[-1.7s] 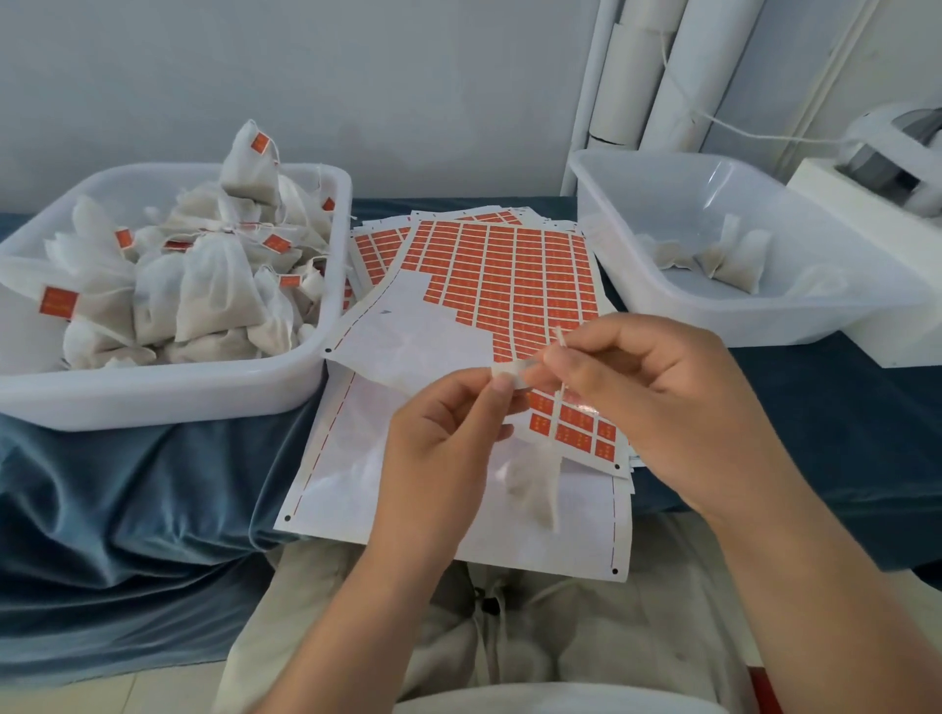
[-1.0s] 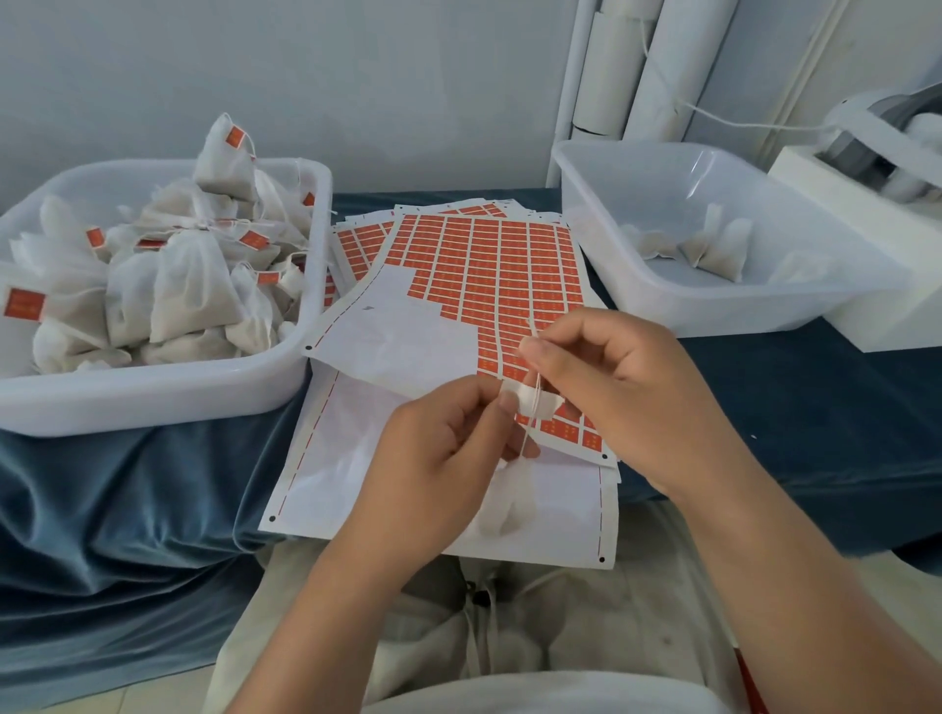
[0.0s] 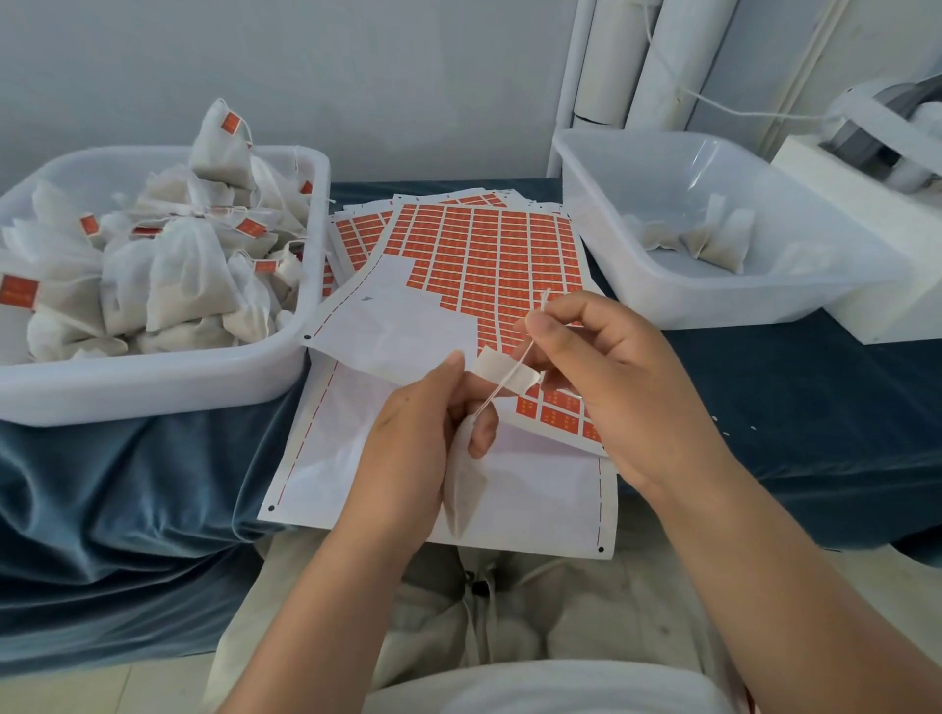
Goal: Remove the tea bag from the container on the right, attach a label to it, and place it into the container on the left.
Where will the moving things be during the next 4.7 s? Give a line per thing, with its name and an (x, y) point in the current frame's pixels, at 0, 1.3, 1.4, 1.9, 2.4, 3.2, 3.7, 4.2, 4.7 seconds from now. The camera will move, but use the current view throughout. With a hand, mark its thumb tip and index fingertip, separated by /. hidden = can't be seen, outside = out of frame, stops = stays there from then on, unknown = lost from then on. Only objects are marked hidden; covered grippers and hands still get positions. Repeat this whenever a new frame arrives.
white tea bag: (464, 483) hidden hidden (455, 507) (416, 506) hidden hidden hidden hidden
small orange label with white back: (506, 371) (486, 364) (491, 368) (491, 366) (486, 373) hidden hidden hidden hidden
left hand: (455, 350)/(487, 433) (474, 355)/(502, 385) (473, 357)/(504, 374) (479, 359)/(508, 386) (481, 365)/(495, 387) (275, 220)/(275, 237) (311, 165)/(312, 208) (499, 357)/(502, 378) (475, 356)/(481, 377)
right hand: (531, 310)/(520, 315) (490, 359)/(484, 384) (494, 360)/(489, 386) (486, 357)/(499, 401) (482, 365)/(486, 389) (515, 326)/(470, 411) (600, 264)/(593, 273) (657, 246)/(627, 244) (650, 234)/(648, 241)

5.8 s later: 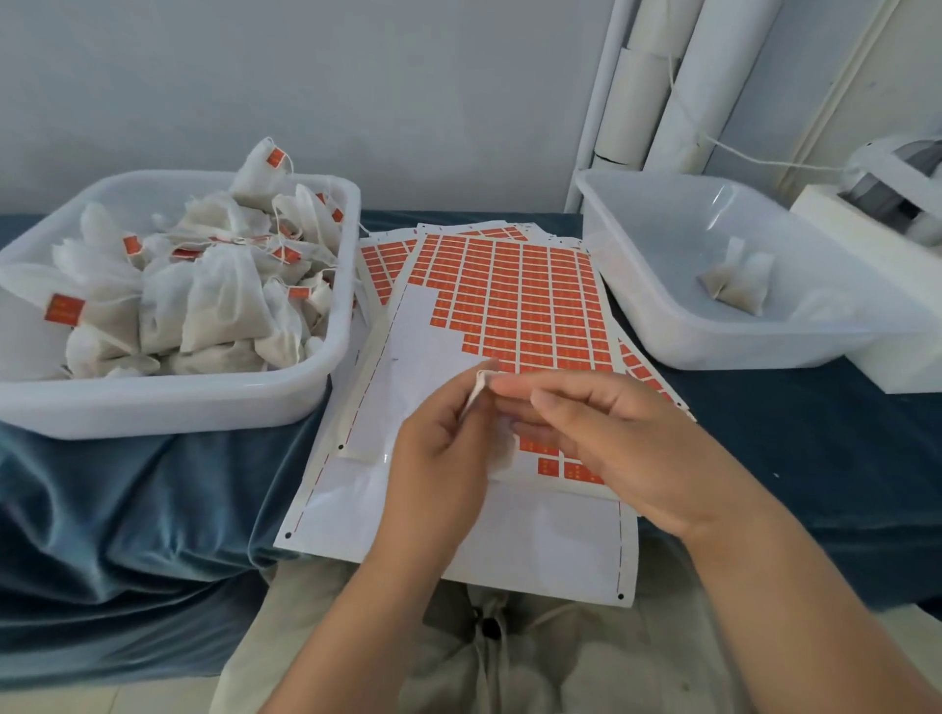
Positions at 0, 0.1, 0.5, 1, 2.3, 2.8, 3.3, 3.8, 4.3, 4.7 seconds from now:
white tea bag: (496, 434) (499, 419) (501, 435) (508, 417) (488, 426) (484, 434) (604, 459) hidden hidden hidden
small orange label with white back: hidden hidden hidden hidden hidden hidden (513, 442) (513, 442) (513, 442) (518, 416)
left hand: (489, 386)/(525, 360) (473, 383)/(510, 361) (477, 387)/(516, 356) (445, 367)/(418, 334) (537, 403)/(542, 401) (521, 397)/(514, 447) (491, 433)/(510, 485) (482, 502)/(487, 436) (478, 437)/(453, 403) (465, 402)/(464, 421)
right hand: (537, 388)/(501, 376) (562, 340)/(539, 336) (520, 393)/(516, 394) (548, 370)/(538, 376) (543, 383)/(559, 439) (584, 351)/(596, 409) (660, 293)/(644, 332) (533, 402)/(536, 431) (493, 447)/(504, 431) (506, 429)/(516, 399)

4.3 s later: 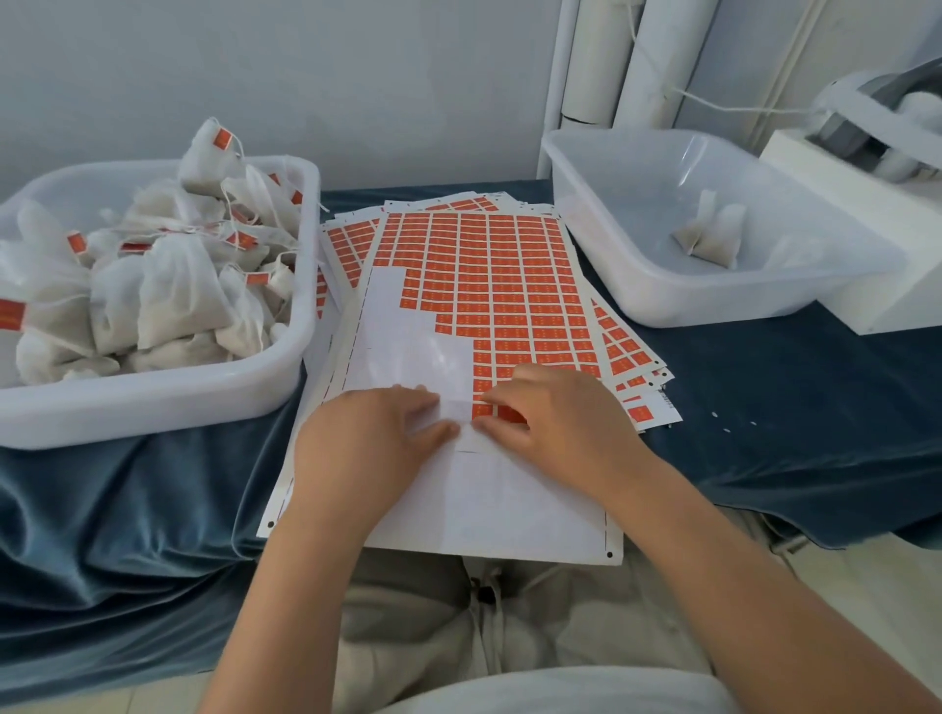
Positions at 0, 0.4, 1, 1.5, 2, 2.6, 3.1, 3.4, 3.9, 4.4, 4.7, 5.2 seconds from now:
white tea bag: hidden hidden hidden hidden hidden (594, 459) (573, 456) (555, 453) (496, 465) (509, 472) (503, 467) (494, 468)
sheet of orange labels: (468, 324) (465, 311) (449, 311) (445, 312) (442, 319) (441, 313) (428, 321) stops
small orange label with white back: (490, 412) (494, 386) (498, 376) (486, 366) (492, 387) (521, 380) (514, 371) (459, 357) (484, 369) (524, 386) (526, 388) (517, 384)
left hand: (457, 411)/(431, 380) (440, 376)/(441, 395) (473, 376)/(483, 384) (458, 365)/(475, 375) (474, 399)/(489, 420) (430, 374)/(441, 391) (481, 351)/(507, 371) (440, 347)/(448, 350) (464, 363)/(474, 368) (495, 371)/(503, 382) (501, 377)/(503, 382) (469, 361)/(509, 370)
right hand: (473, 419)/(484, 403) (483, 400)/(492, 370) (501, 361)/(494, 362) (483, 380)/(497, 374) (484, 403)/(508, 423) (538, 380)/(531, 416) (536, 371)/(565, 417) (528, 353)/(486, 351) (497, 360)/(488, 303) (509, 338)/(508, 295) (513, 337)/(511, 300) (522, 339)/(511, 301)

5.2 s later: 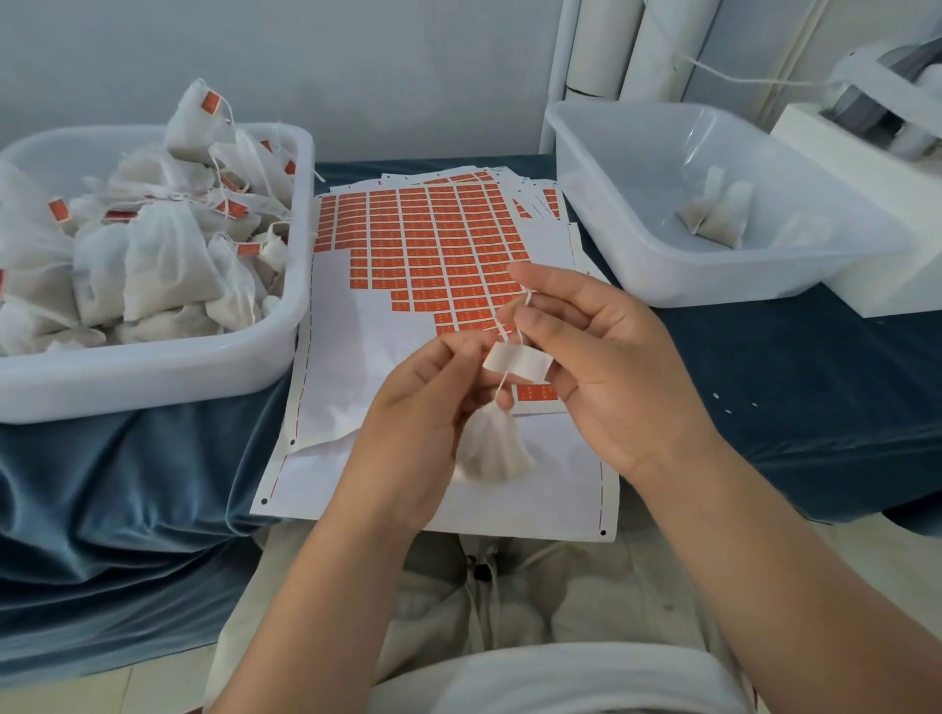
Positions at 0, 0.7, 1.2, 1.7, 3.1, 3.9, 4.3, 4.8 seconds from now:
white tea bag: (493, 446) (478, 462) (465, 454) (468, 457) hidden hidden hidden hidden
white tea bag: (804, 231) (804, 231) (804, 231) (804, 231) (804, 231) (804, 231) (780, 234) (755, 237)
small orange label with white back: (518, 361) (517, 379) (497, 363) (492, 360) outside hidden hidden hidden
left hand: (469, 337)/(509, 346) (508, 361)/(516, 381) (486, 347)/(491, 353) (485, 350)/(505, 369) outside (313, 150)/(323, 191) (483, 344)/(480, 344) (457, 332)/(462, 336)
right hand: (524, 314)/(513, 275) (515, 318)/(504, 283) (521, 282)/(534, 249) (494, 351)/(513, 401) (470, 420)/(463, 443) (545, 313)/(541, 321) (719, 175)/(711, 164) (769, 232)/(797, 235)

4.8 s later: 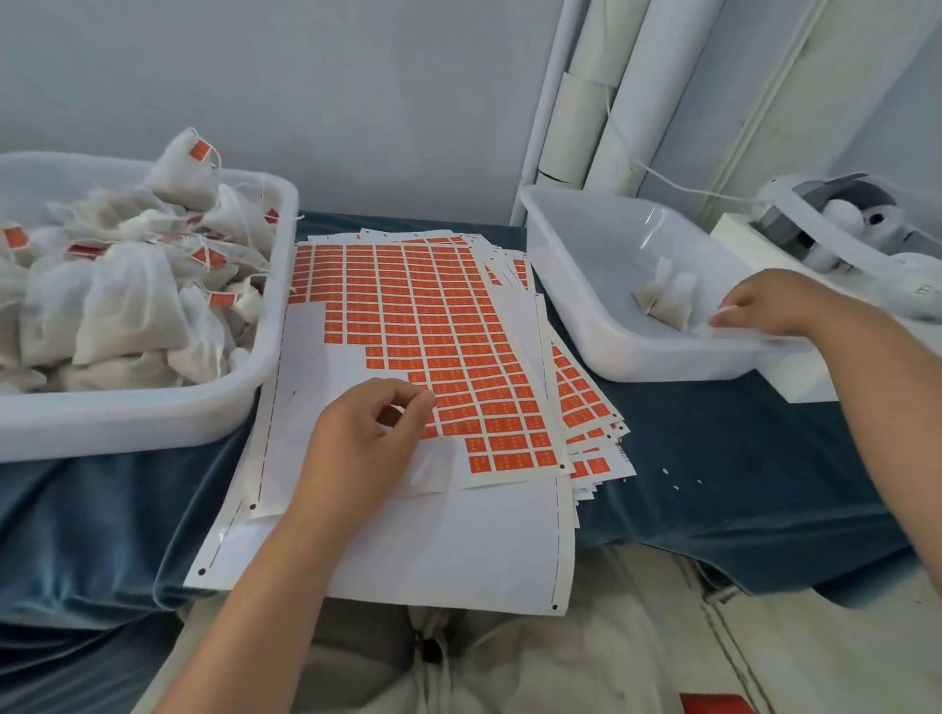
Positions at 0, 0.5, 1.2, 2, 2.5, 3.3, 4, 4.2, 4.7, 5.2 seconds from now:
white tea bag: (697, 328) (680, 327) (663, 266) (443, 435) (437, 464) (567, 474) (561, 483) (559, 485) (554, 491) (506, 524)
small orange label with white back: hidden hidden hidden hidden hidden (437, 435) (442, 450) (440, 448) (509, 400) (474, 397)
left hand: (425, 397)/(430, 400) (426, 398)/(431, 403) (436, 397)/(437, 406) (448, 400)/(451, 417) (476, 412)/(487, 422) (430, 445)/(384, 445) (428, 457)/(408, 436) (432, 458)/(405, 435) (460, 447)/(425, 411) (447, 410)/(470, 411)
right hand: (710, 322)/(733, 326) (688, 316)/(678, 318) (664, 197)/(656, 181) (477, 392)/(463, 398) (497, 401)/(516, 450) (539, 358)/(520, 384) (440, 449)/(435, 448) (441, 445)/(446, 453) (519, 377)/(508, 377) (498, 377)/(482, 388)

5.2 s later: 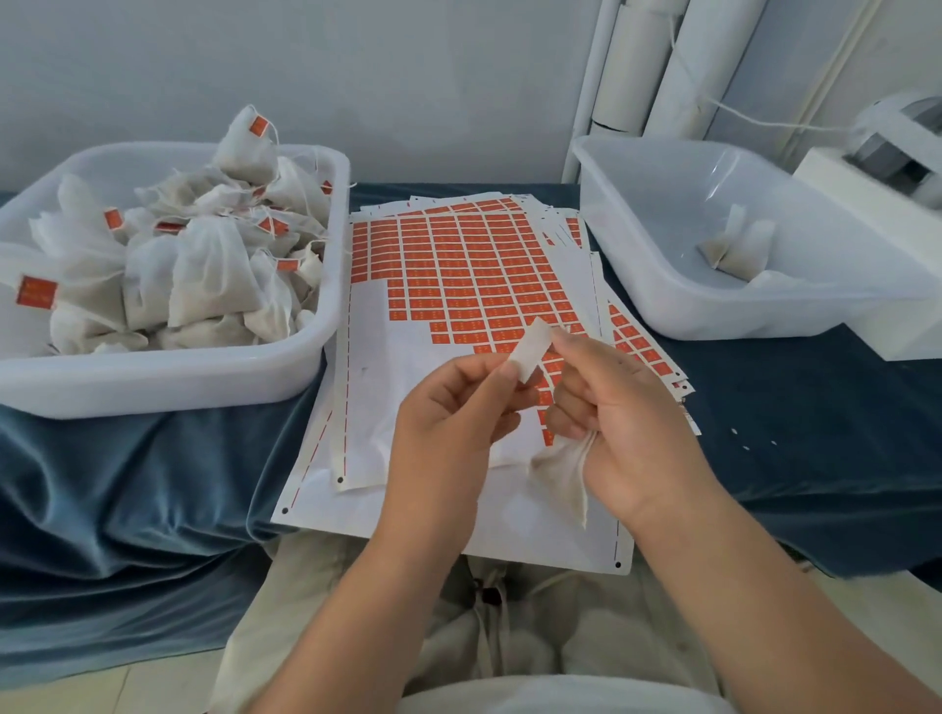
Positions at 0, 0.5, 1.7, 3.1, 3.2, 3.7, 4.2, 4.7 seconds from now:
white tea bag: (564, 474) (568, 446) (541, 545) (485, 500) (484, 504) (480, 509) (475, 492) (481, 487)
small orange label with white back: (530, 349) (491, 349) (568, 472) (529, 420) (526, 423) (527, 433) (506, 390) (519, 389)
left hand: (503, 363)/(526, 362) (470, 353)/(478, 340) (533, 459)/(553, 330) (516, 401)/(532, 413) (519, 403)/(531, 423) (534, 410)/(532, 426) (497, 364)/(514, 374) (507, 370)/(526, 380)
right hand: (554, 329)/(538, 340) (586, 342)/(591, 389) (565, 386)/(577, 435) (568, 342)/(563, 385) (563, 343)/(561, 386) (551, 347)/(542, 393) (512, 377)/(523, 424) (523, 378)/(526, 417)

